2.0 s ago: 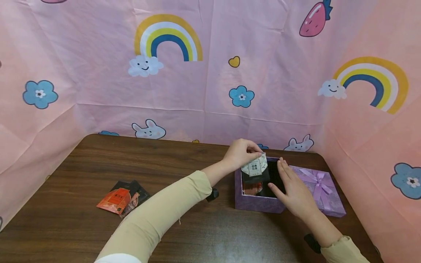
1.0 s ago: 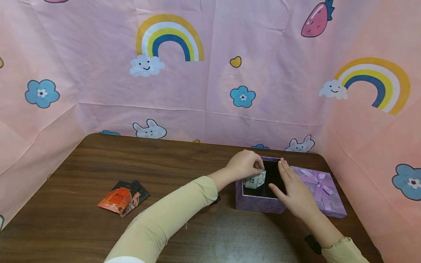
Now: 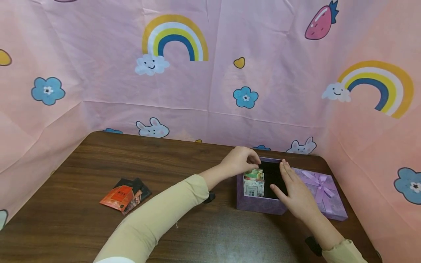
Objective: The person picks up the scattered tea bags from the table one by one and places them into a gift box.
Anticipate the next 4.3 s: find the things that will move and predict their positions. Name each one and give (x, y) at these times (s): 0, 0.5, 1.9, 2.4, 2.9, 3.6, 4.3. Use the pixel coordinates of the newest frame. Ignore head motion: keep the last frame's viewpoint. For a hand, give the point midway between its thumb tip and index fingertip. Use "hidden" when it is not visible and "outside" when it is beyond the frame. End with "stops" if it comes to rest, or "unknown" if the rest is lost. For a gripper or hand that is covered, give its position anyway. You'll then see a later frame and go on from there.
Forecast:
left hand: (252, 165) (235, 159) (150, 160) (125, 167) (108, 181) (110, 193) (115, 195)

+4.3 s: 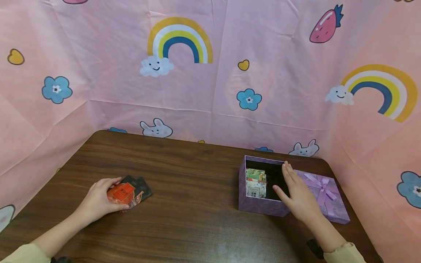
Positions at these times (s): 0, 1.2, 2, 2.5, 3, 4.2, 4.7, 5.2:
bright orange and black tea bag: (123, 191) (124, 179) (159, 167) (191, 162) (225, 158) (261, 177) (260, 185) (259, 188)
left hand: (118, 193) (117, 169) (153, 153) (185, 147) (225, 144) (267, 167) (266, 179) (263, 183)

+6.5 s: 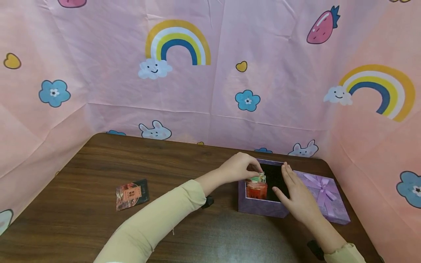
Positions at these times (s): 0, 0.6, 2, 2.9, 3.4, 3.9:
left hand: (253, 174) (226, 160) (146, 160) (130, 182) (126, 189) (124, 194)

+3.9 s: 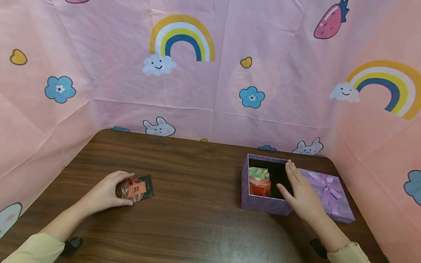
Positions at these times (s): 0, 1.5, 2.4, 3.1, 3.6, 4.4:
brownish orange and black tea bag: (137, 188) (146, 183) (168, 165) (221, 155) (256, 157) (263, 175)
left hand: (129, 189) (137, 175) (159, 155) (220, 142) (256, 144) (268, 165)

